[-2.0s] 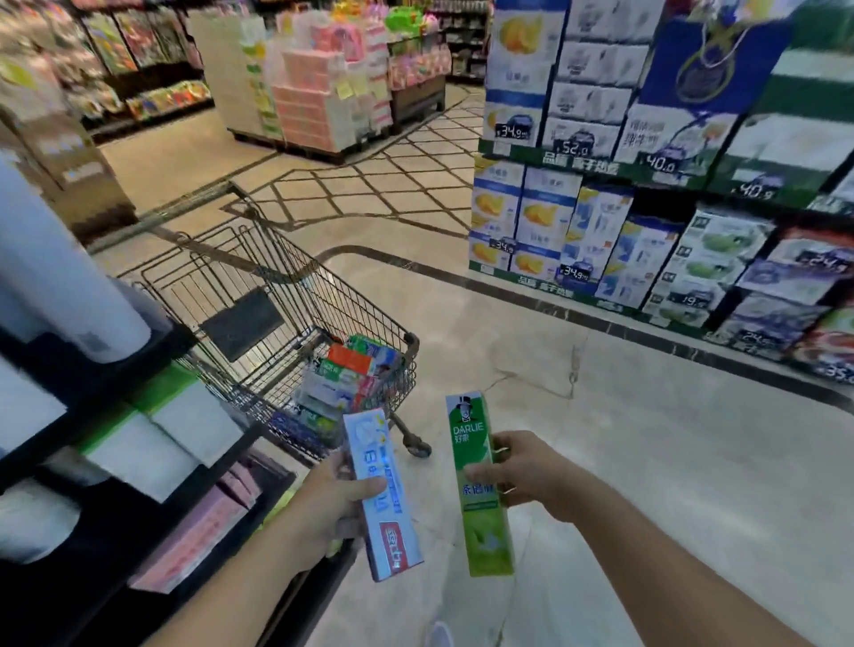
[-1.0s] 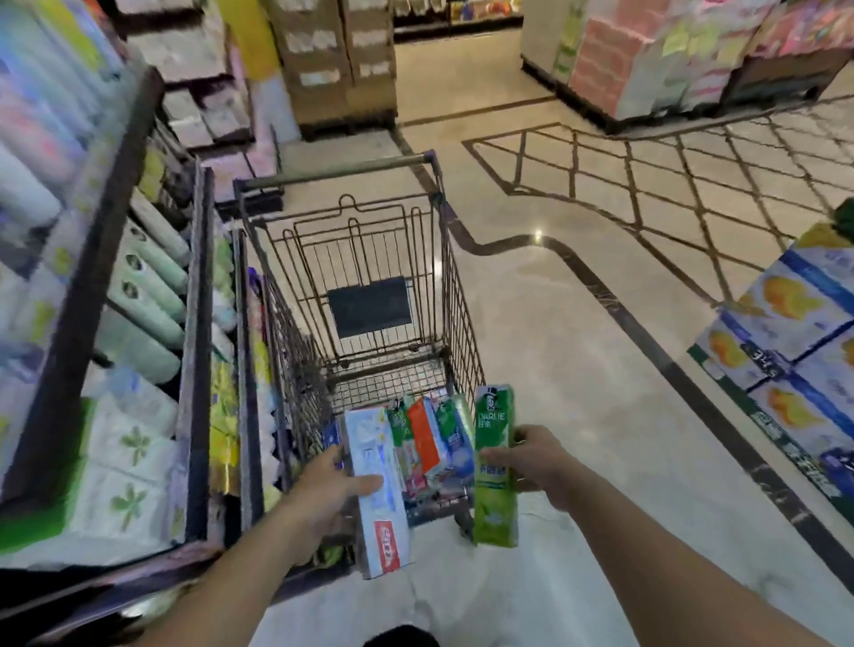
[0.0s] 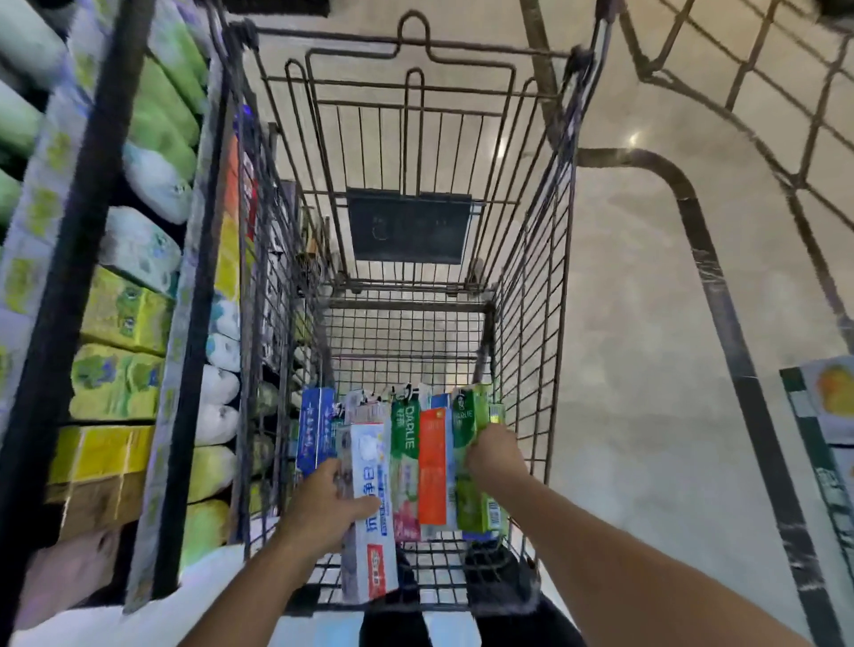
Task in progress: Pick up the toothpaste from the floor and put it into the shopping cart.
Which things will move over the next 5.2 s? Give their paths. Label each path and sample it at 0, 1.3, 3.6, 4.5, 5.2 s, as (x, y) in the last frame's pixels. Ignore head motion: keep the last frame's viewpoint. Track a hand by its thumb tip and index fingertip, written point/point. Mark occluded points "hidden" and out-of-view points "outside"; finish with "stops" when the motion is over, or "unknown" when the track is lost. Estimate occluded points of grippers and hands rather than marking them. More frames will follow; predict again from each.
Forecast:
light blue and white toothpaste box: (370, 510) (400, 502) hidden hidden hidden
green Darlie toothpaste box: (472, 460) (477, 504) hidden hidden hidden
left hand: (377, 505)/(359, 477) (396, 487)/(366, 466) unknown
right hand: (486, 449)/(486, 446) (526, 441)/(553, 404) unknown

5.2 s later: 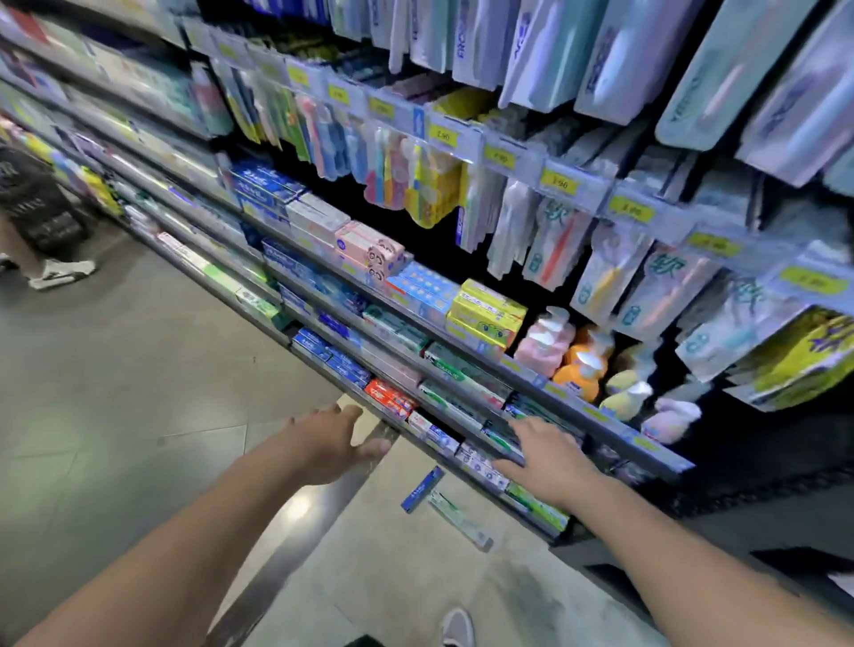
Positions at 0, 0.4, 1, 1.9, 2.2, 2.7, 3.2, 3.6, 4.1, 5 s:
dark blue toothpaste box: (422, 490) (422, 490) (422, 490) (422, 490) (422, 490) (422, 488) (405, 491) (391, 454) (418, 386) outside
green, white and pink Darlie toothpaste box: (459, 520) (459, 520) (459, 520) (459, 520) (459, 518) (460, 543) (460, 538) (456, 516) (511, 492) outside
left hand: (389, 443)/(358, 412) (413, 383)/(390, 357) (410, 440)/(398, 416) (408, 497)/(404, 479) (401, 495)/(398, 477) (428, 500)/(421, 480) (403, 500)/(404, 495) (388, 467)/(394, 456) (410, 402)/(419, 388) outside
right hand: (491, 459)/(510, 418) (502, 419)/(532, 393) (477, 474)/(499, 464) (450, 528)/(463, 511) (459, 524)/(462, 514) (456, 548)/(464, 543) (451, 547)/(464, 542) (446, 527)/(459, 523) (492, 505)/(504, 502) outside

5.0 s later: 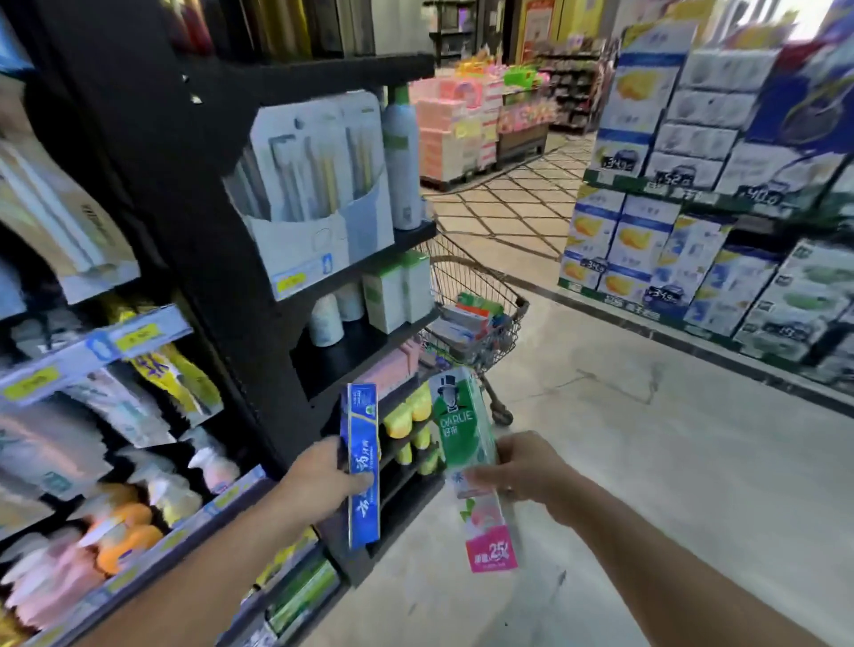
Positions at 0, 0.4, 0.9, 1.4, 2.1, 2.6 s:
dark blue toothpaste box: (362, 464) (489, 382) (504, 303) (506, 279) (468, 277) (454, 304)
green, white and pink Darlie toothpaste box: (474, 470) (589, 380) (561, 287) (553, 253) (510, 255) (480, 274)
left hand: (376, 482)/(360, 464) (492, 397)/(489, 383) (510, 310)/(507, 303) (510, 282)/(505, 280) (472, 285)/(464, 278) (464, 310)/(456, 309)
right hand: (470, 483)/(481, 477) (572, 395)/(582, 395) (552, 307)/(561, 310) (544, 272)/(551, 274) (502, 271)/(508, 268) (477, 291)/(485, 290)

